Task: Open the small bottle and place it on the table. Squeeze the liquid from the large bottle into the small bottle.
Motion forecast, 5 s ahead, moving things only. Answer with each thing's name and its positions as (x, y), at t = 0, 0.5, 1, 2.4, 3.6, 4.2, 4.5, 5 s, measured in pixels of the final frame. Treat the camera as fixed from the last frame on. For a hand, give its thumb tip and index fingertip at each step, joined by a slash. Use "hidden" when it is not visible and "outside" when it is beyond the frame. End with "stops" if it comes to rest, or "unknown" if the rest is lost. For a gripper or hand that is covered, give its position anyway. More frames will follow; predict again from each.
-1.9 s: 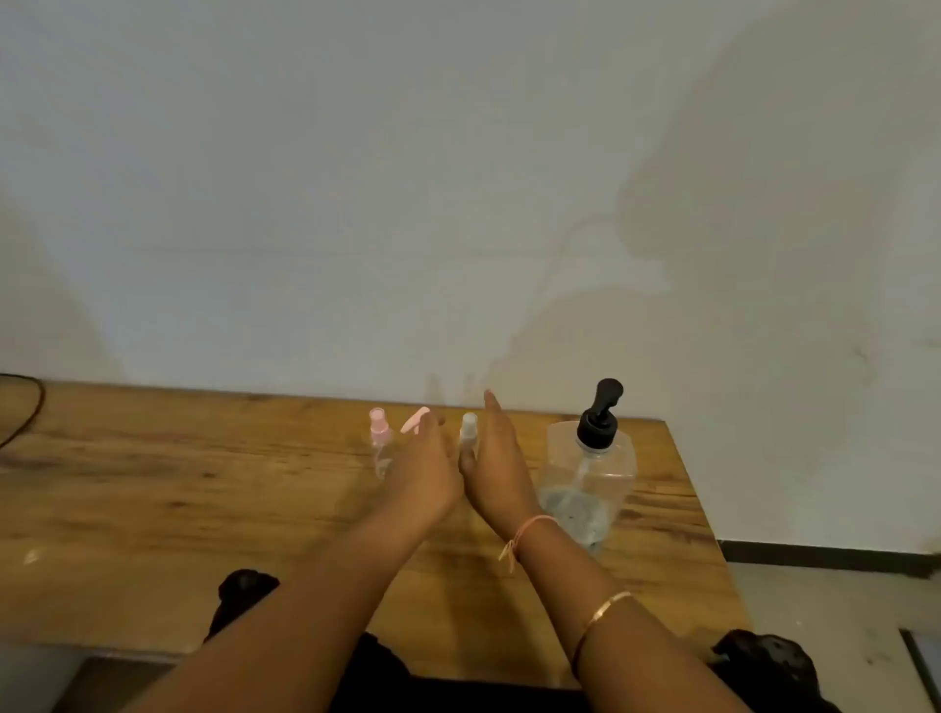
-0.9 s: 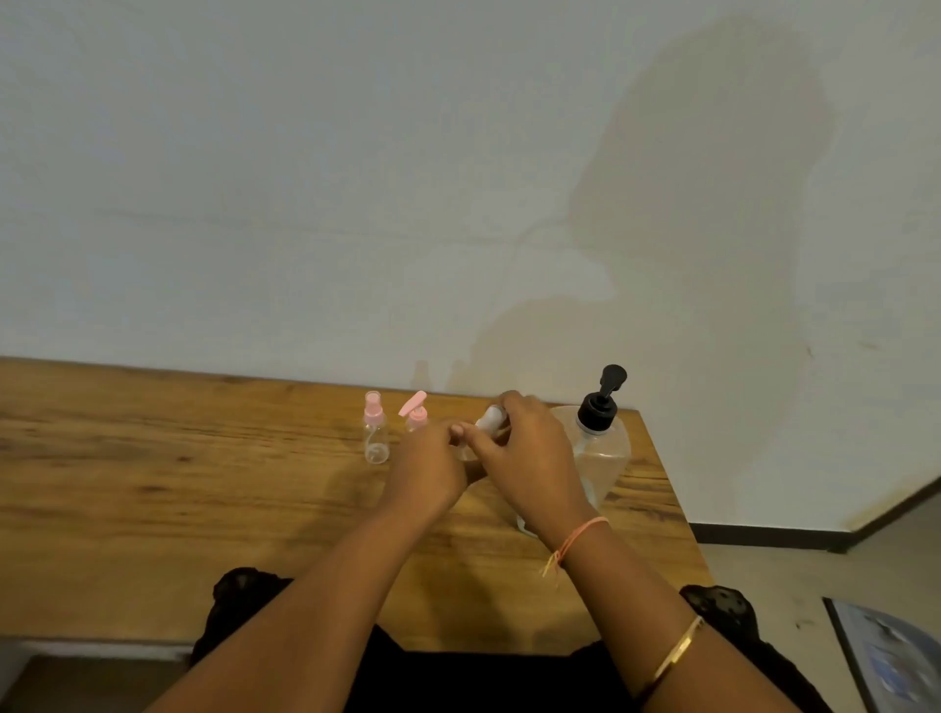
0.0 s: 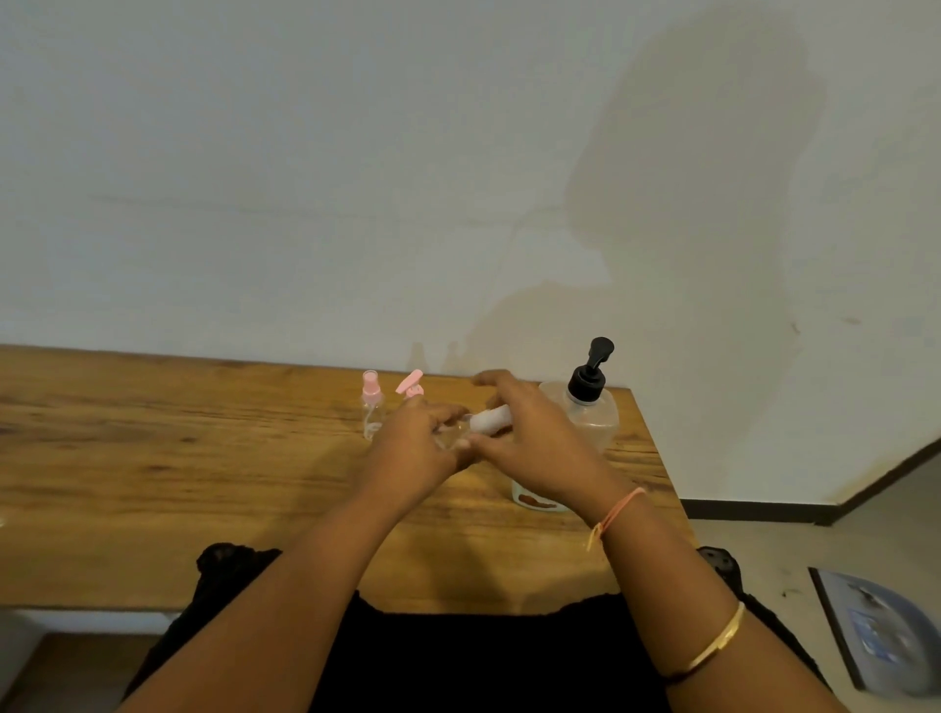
small clear bottle: (447, 434) (458, 435) (454, 430) (438, 421) (522, 381) (547, 379) (548, 373) (537, 368)
white spray cap with tube: (490, 420) (503, 421) (505, 412) (484, 498) stops
large clear bottle with black pump: (579, 426) (579, 426) (579, 426) (579, 426) (579, 426) (576, 445) (576, 445) (567, 451)
left hand: (484, 443)/(478, 410) (487, 449)/(477, 406) (480, 446)/(466, 406) (463, 437)/(443, 405) (564, 395)/(534, 387) (569, 396)/(552, 382) (579, 389)/(556, 348) (577, 396)/(549, 349)
right hand: (458, 428)/(467, 388) (477, 413)/(496, 415) (488, 418)/(482, 400) (484, 491)/(491, 489) (606, 359)/(594, 315) (594, 352)/(590, 332) (596, 352)/(591, 337) (596, 369)/(581, 353)

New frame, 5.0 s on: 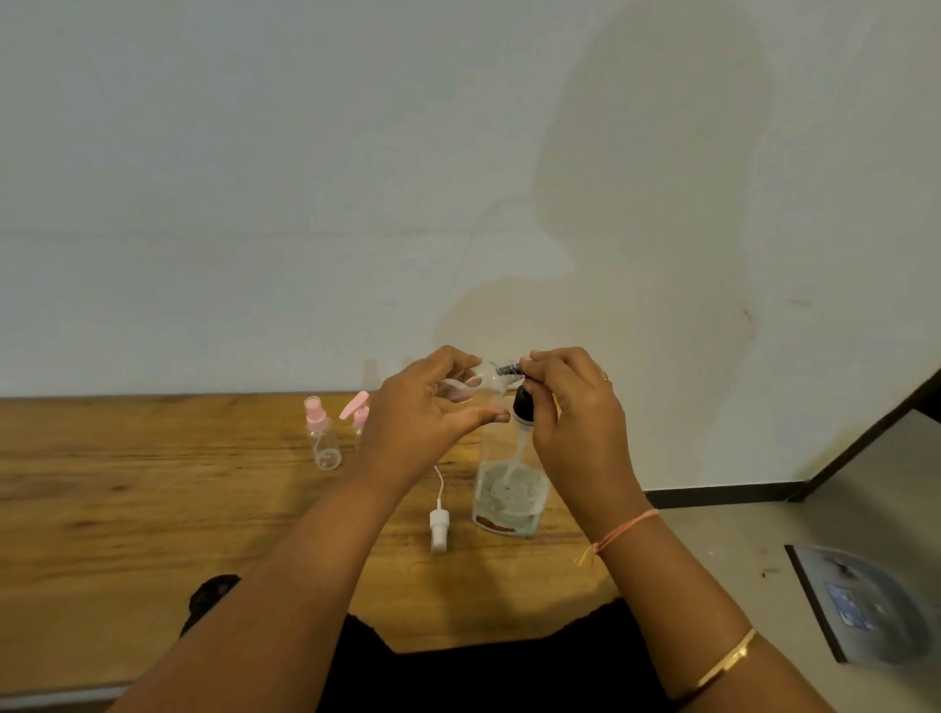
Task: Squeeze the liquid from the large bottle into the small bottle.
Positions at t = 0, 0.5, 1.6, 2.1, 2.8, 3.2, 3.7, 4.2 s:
left hand: (517, 413)/(487, 363) (490, 406)/(479, 340) (504, 402)/(491, 348) (502, 410)/(489, 355) (510, 415)/(496, 361) (513, 407)/(498, 354) (506, 409)/(492, 354) (491, 413)/(487, 355)
right hand: (538, 380)/(523, 364) (532, 371)/(517, 352) (528, 354)/(521, 357) (529, 354)/(508, 370) (526, 359)/(499, 381) (527, 349)/(504, 370) (533, 341)/(494, 365) (524, 361)/(495, 386)

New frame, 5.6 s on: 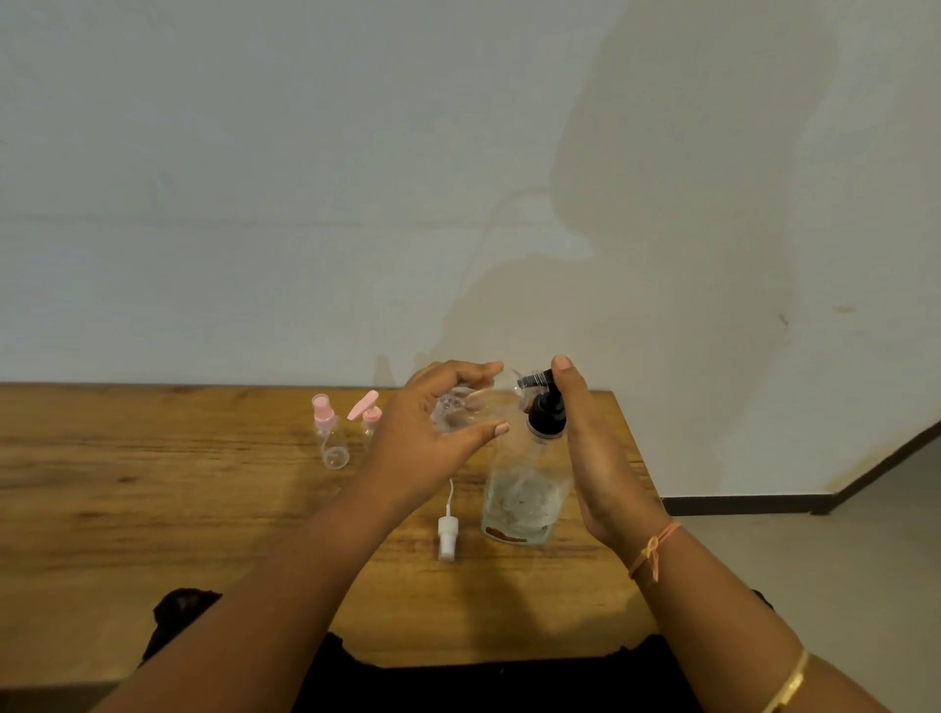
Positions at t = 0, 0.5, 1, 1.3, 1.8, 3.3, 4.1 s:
left hand: (510, 424)/(504, 370) (511, 428)/(504, 380) (513, 421)/(504, 373) (512, 428)/(504, 384) (512, 425)/(504, 371) (517, 429)/(503, 384) (519, 432)/(498, 395)

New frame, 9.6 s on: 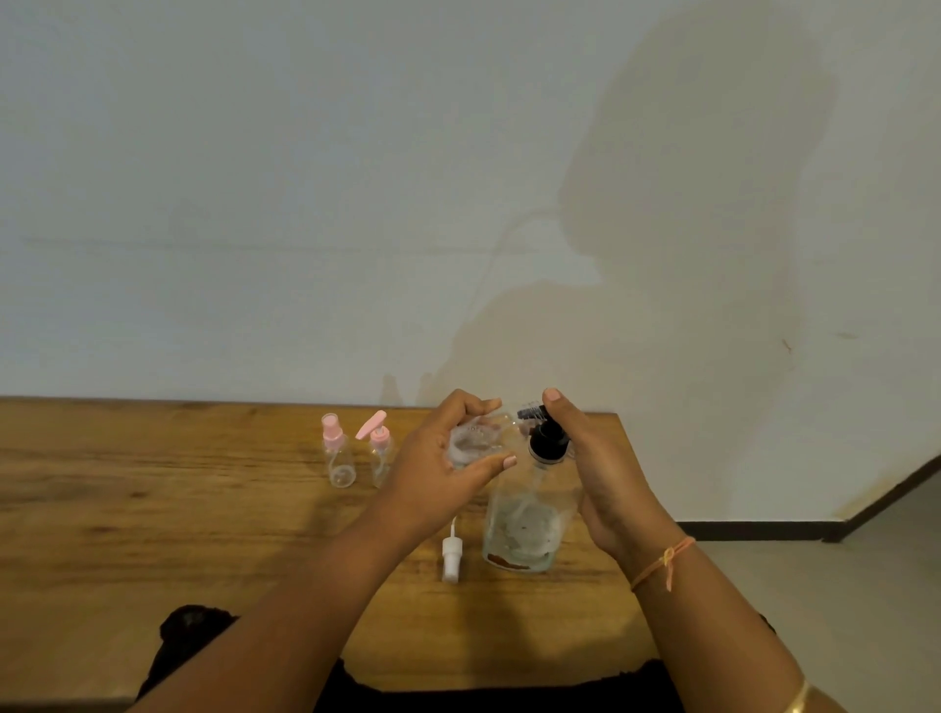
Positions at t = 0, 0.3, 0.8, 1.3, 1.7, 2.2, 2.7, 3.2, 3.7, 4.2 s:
right hand: (541, 392)/(511, 421) (559, 372)/(514, 404) (543, 389)/(515, 408) (539, 393)/(512, 416) (562, 372)/(519, 397) (538, 389)/(510, 406) (539, 395)/(512, 413) (547, 377)/(508, 404) (558, 371)/(497, 409) (538, 389)/(515, 412)

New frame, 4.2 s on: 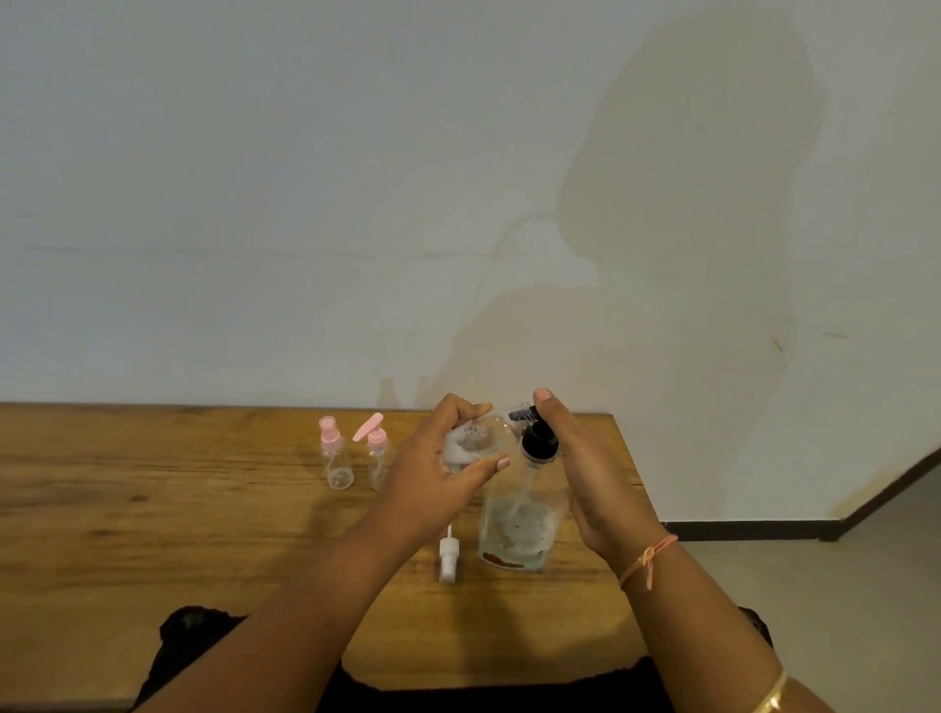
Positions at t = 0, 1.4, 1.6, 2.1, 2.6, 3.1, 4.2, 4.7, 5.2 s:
left hand: (509, 456)/(485, 432) (510, 457)/(488, 433) (512, 454)/(489, 429) (512, 457)/(490, 432) (512, 456)/(492, 423) (511, 453)/(508, 394) (511, 453)/(507, 402) stops
right hand: (531, 390)/(509, 413) (540, 389)/(514, 416) (552, 374)/(507, 411) (539, 383)/(508, 420) (537, 386)/(505, 416) (537, 381)/(505, 414) (542, 377)/(500, 408) (538, 387)/(503, 414) (532, 393)/(504, 421)

